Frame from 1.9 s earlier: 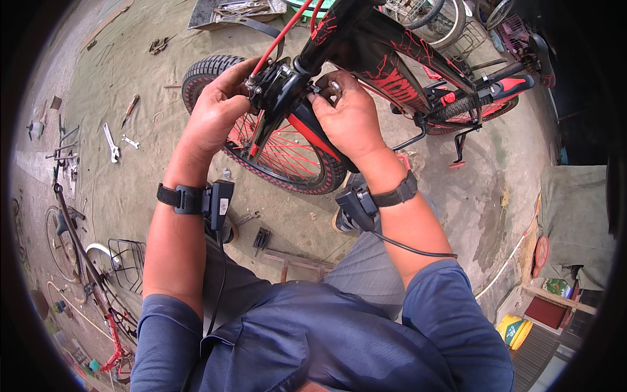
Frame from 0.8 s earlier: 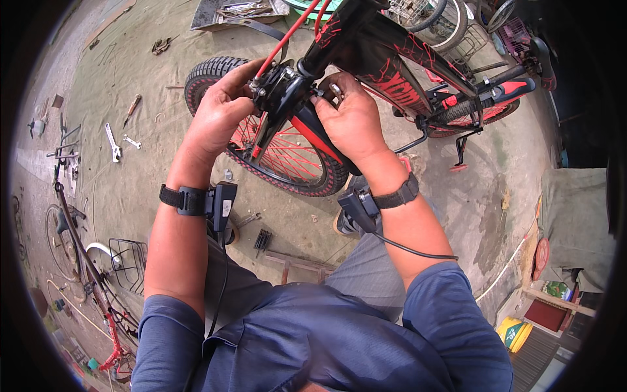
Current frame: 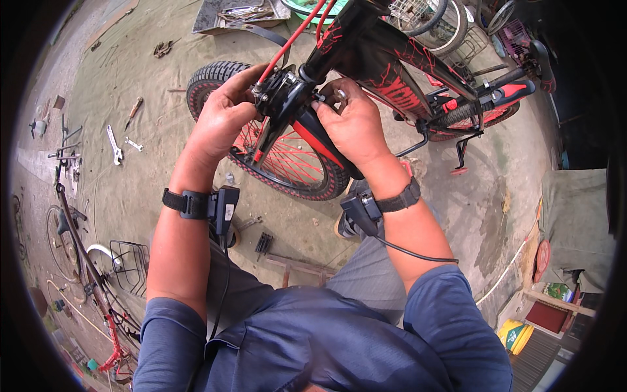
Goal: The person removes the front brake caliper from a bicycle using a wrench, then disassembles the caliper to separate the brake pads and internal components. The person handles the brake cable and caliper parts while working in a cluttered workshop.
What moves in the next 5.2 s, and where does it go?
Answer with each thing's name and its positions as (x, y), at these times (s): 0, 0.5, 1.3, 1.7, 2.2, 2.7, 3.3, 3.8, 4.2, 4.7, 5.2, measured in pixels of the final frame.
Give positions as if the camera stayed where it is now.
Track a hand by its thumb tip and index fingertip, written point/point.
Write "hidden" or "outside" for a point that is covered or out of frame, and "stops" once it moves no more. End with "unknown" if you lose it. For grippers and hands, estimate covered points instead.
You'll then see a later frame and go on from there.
small silver open-end wrench: (341, 96) (342, 96) (345, 97) (349, 96) (351, 93) (353, 94) (350, 135) hidden hidden hidden (379, 157)
black and red front fender: (319, 135) (319, 135) (319, 135) (319, 135) (319, 135) (319, 135) (319, 135) (324, 127) (347, 138) (365, 156) (360, 167)
left hand: (254, 108)/(270, 67) (254, 108)/(270, 67) (254, 109)/(270, 66) (248, 109)/(262, 70) (247, 120)/(252, 95) (249, 112)/(255, 96) (247, 113)/(253, 97) (247, 114)/(251, 96) (246, 113)/(251, 96) (245, 112)/(249, 93) (222, 121)/(225, 107)
right hand: (317, 103)/(326, 95) (316, 105)/(323, 97) (317, 100)/(321, 97) (320, 99)/(322, 95) (319, 100)/(325, 94) (322, 101)/(328, 94) (337, 95)/(327, 99) (317, 145)/(339, 122) (336, 152)/(356, 133) (366, 161)/(366, 147) (356, 189)/(370, 157)

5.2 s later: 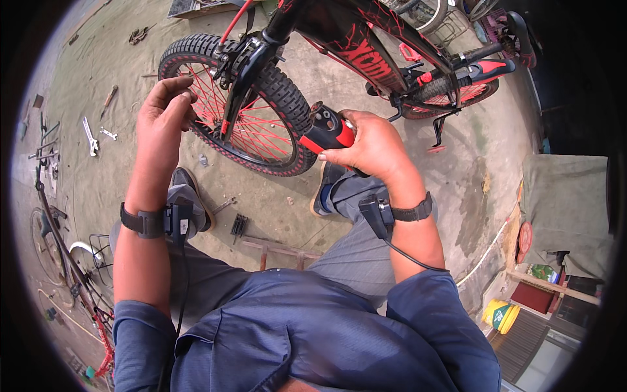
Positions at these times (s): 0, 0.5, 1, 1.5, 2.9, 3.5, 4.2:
small silver open-end wrench: (350, 125) (298, 156) (305, 157) (290, 163) (307, 133) (298, 151) (276, 164)
black and red front fender: (329, 134) (281, 154) (286, 188) (281, 197) (140, 245) (121, 310) (121, 310)
left hand: (188, 93)/(192, 81) (276, 160)/(280, 146) (272, 172)/(277, 164) (273, 182)/(276, 175) (127, 261)/(129, 259) (137, 315)/(145, 316) (150, 161)/(150, 143)
right hand: (327, 159)/(341, 127) (281, 187)/(297, 144) (288, 163)/(279, 150) (284, 173)/(283, 159) (300, 124)/(295, 125) (291, 141)/(280, 141) (273, 139)/(236, 134)

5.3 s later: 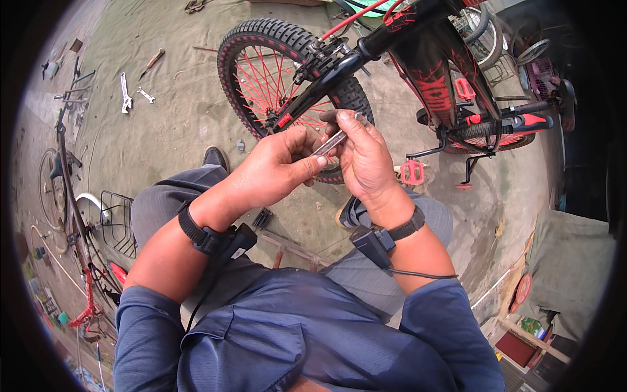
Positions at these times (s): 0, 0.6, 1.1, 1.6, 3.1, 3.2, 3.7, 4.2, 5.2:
small silver open-end wrench: (333, 141) (287, 116) (263, 71) (289, 77) (292, 72) (292, 72) (281, 79) (285, 46) (282, 45)
left hand: (325, 162)/(323, 156) (272, 95)/(286, 96) (269, 75)/(272, 72) (285, 84)/(289, 82) (290, 77)/(296, 75) (289, 76)/(296, 76) (276, 91)/(279, 77) (289, 55)/(300, 43) (293, 50)/(299, 51)
right hand: (347, 114)/(328, 115) (295, 142)/(287, 145) (362, 80)/(370, 73) (364, 70)/(353, 73) stops

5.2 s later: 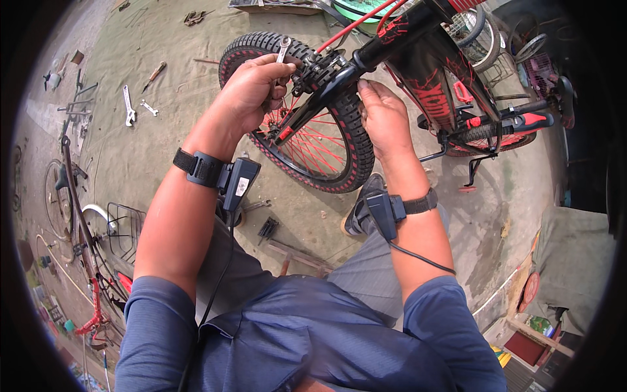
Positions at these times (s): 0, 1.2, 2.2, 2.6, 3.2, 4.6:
small silver open-end wrench: (280, 59) (282, 68) (285, 72) (282, 70) stops
left hand: (291, 64)/(297, 64) (294, 78)/(296, 79) (296, 82)/(298, 83) (294, 75)/(296, 81) stops

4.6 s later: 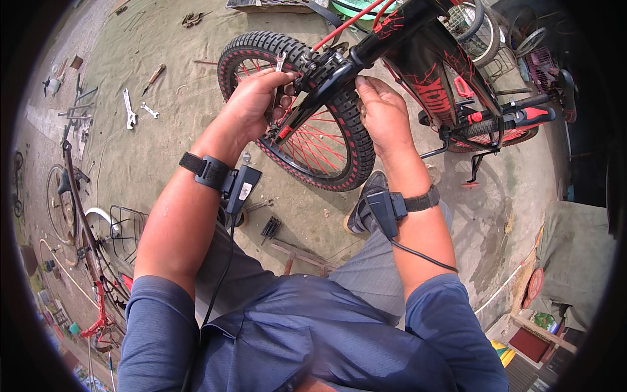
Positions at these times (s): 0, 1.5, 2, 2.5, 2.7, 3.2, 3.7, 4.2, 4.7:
right hand: (360, 79)/(349, 90) (360, 81)/(367, 82) (313, 91)/(343, 46) (306, 99)/(350, 47) (311, 95)/(356, 56) (296, 108)/(314, 87) (301, 111)/(318, 109) (287, 105)/(305, 104) (290, 102)/(300, 106)

